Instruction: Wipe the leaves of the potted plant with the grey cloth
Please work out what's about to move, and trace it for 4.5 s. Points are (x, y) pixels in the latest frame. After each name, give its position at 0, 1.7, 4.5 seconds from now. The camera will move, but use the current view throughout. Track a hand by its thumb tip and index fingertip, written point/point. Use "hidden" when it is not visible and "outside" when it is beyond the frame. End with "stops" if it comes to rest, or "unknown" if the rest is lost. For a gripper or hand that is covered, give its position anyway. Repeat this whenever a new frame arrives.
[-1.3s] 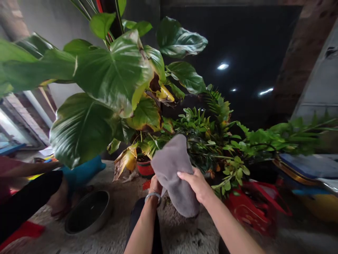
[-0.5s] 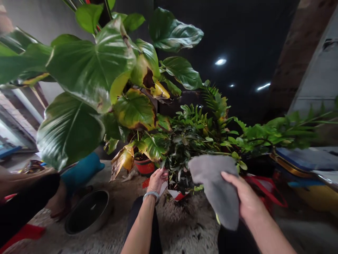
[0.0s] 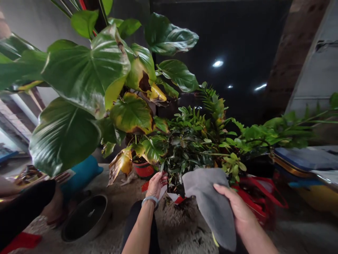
grey cloth: (211, 201) (166, 161) (184, 180)
left hand: (164, 171)/(161, 173) (154, 169)/(165, 168) (187, 176)/(187, 177)
right hand: (213, 183)/(215, 187) (168, 166)/(171, 161) (202, 160)/(202, 159)

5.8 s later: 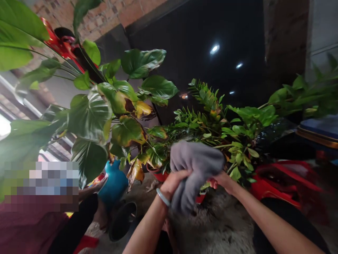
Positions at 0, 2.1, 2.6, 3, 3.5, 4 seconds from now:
grey cloth: (193, 169) (172, 193) (182, 202) (181, 187) (180, 169) hidden
left hand: (192, 170)/(193, 168) (171, 187)/(174, 185) (179, 193)/(182, 195) unknown
right hand: (202, 171)/(201, 174) (205, 173)/(205, 176) (206, 171)/(206, 175) (204, 170)/(205, 174) (205, 170)/(206, 175) (207, 170)/(209, 174)

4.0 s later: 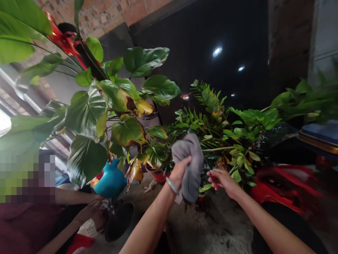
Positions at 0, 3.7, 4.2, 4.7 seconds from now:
grey cloth: hidden (181, 186) (185, 163) (184, 158)

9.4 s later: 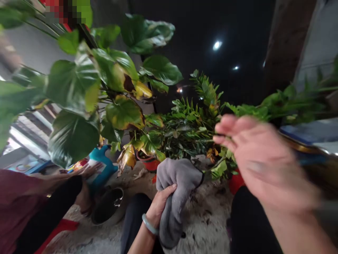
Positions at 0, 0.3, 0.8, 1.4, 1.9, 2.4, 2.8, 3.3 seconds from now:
grey cloth: (177, 192) (168, 146) (172, 140) (167, 154) (176, 143) (172, 141) (173, 148) (156, 148)
left hand: (176, 184)/(178, 184) (166, 146)/(169, 145) (172, 138)/(173, 140) (169, 150)/(169, 150) (177, 142)/(177, 142) (172, 141)/(175, 141) (174, 147)/(174, 147) (154, 147)/(156, 145)
right hand: (243, 164)/(231, 134) (195, 157)/(192, 152) (191, 158)/(188, 153) (199, 152)/(198, 149) (193, 164)/(190, 163) (198, 169)/(194, 163) stops

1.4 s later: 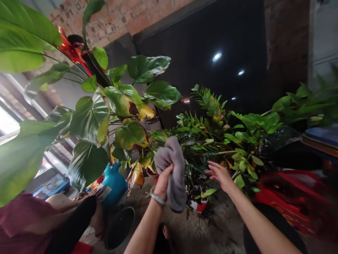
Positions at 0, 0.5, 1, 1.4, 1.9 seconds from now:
grey cloth: (174, 171) (182, 158) (178, 156) (179, 164) (162, 164)
left hand: (176, 166)/(176, 166) (183, 157)/(183, 157) (177, 157)/(181, 156) (179, 163)/(180, 163) (160, 164)/(162, 161)
right hand: (208, 166)/(207, 163) (203, 181)/(199, 179) (209, 187)/(203, 179) stops

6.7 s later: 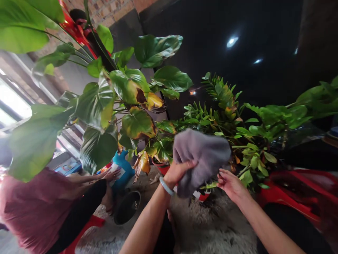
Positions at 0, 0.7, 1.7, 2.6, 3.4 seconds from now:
grey cloth: (200, 158) (174, 155) (163, 158) (191, 194) (194, 140)
left hand: (197, 164)/(193, 153) (177, 156)/(176, 155) (163, 158)/(163, 158) (191, 182)/(185, 179) (197, 145)/(191, 140)

